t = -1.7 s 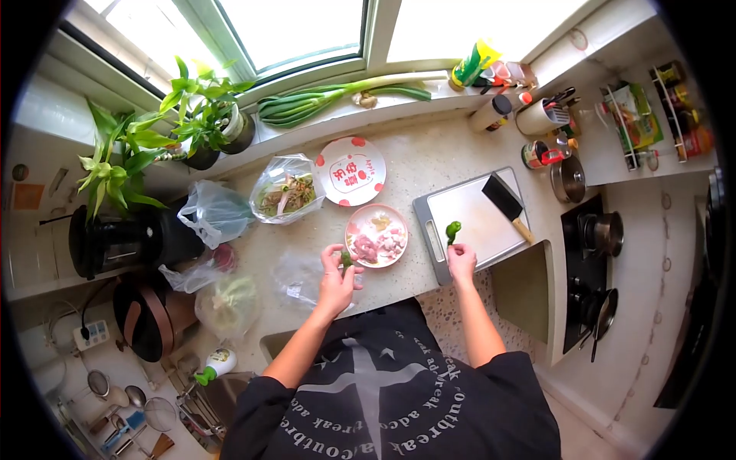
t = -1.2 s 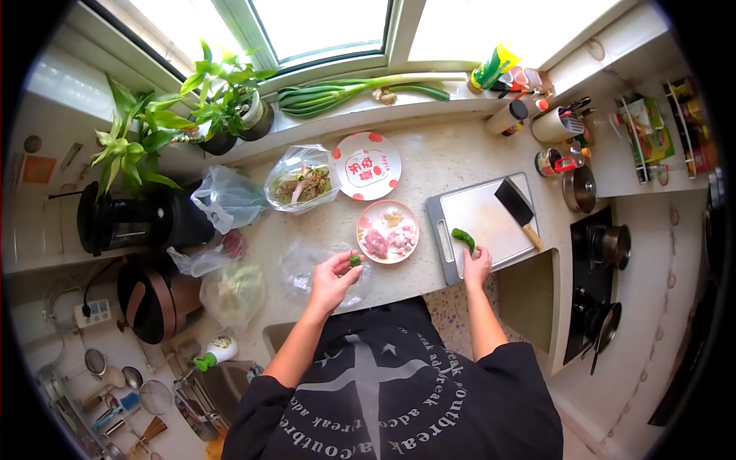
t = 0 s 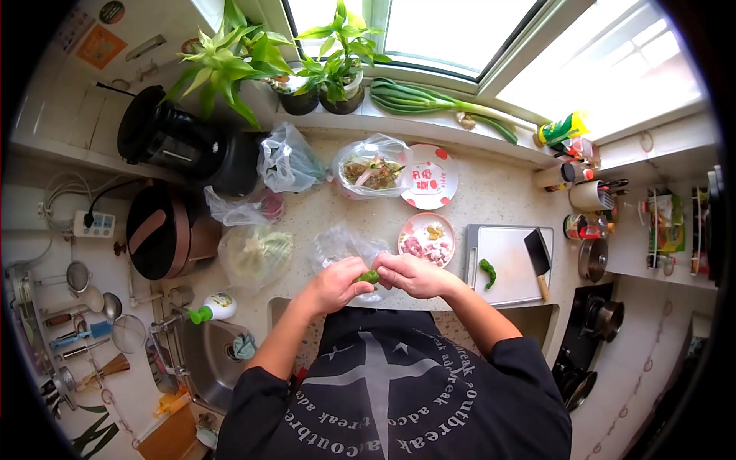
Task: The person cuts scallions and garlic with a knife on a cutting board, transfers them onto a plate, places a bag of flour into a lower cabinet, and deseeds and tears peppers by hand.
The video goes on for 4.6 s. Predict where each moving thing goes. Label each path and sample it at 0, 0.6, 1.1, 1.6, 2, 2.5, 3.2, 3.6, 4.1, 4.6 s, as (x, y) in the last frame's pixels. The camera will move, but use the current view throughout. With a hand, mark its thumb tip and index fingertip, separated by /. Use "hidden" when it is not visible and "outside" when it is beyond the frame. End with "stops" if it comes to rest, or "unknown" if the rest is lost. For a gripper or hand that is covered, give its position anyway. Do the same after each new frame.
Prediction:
slender green pepper: (368, 277) (366, 285) (359, 278) (361, 276) (363, 273) (363, 273) (366, 276) (350, 267) (339, 261) (350, 255)
left hand: (374, 289)/(365, 278) (365, 284)/(364, 279) (359, 266)/(368, 271) (362, 266)/(364, 280) (364, 263)/(365, 276) (365, 267)/(364, 274) (358, 270)/(367, 275) (337, 252)/(357, 264) (330, 249)/(353, 254) (345, 246)/(363, 249)
right hand: (379, 273)/(382, 277) (376, 271)/(373, 286) (371, 276)/(376, 265) (377, 270)/(377, 265) (375, 268)/(377, 262) (376, 268)/(375, 265) (376, 262)/(373, 270) (391, 199)/(397, 200) (356, 239)/(346, 221) (364, 244)/(366, 238)

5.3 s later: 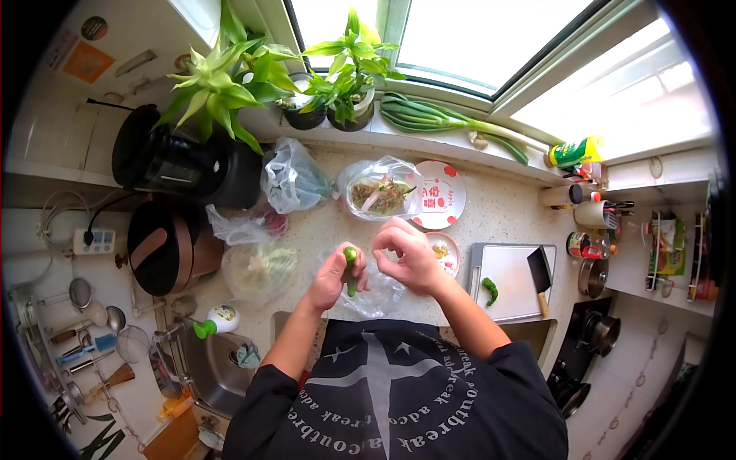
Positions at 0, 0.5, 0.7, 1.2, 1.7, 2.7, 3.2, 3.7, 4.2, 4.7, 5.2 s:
slender green pepper: (350, 268) (355, 255) (380, 259) (501, 278) (505, 290) stops
clear plastic bag of red chilies: (251, 224) (251, 224) (251, 224) (251, 224) (251, 224) (327, 253) (343, 274) (337, 280) (329, 284) (291, 233) (281, 232)
left hand: (338, 253)/(359, 264) (343, 243)/(358, 245) (371, 250)/(379, 242) (417, 282)/(422, 270) (352, 277)/(355, 264) (307, 266)/(312, 265) (326, 296)/(330, 293) (323, 313)/(324, 308) (315, 312)/(318, 302) (265, 263)/(265, 241) (263, 239)/(254, 229)
right hand: (377, 254)/(381, 247) (395, 211)/(394, 204) (396, 263)/(397, 253) (497, 291)/(499, 289) (511, 294)/(513, 298) (335, 284)/(339, 256) (367, 301)/(369, 296) (355, 288)/(355, 285) (344, 283)/(342, 279) (395, 266)/(384, 261) (391, 282)/(387, 261)

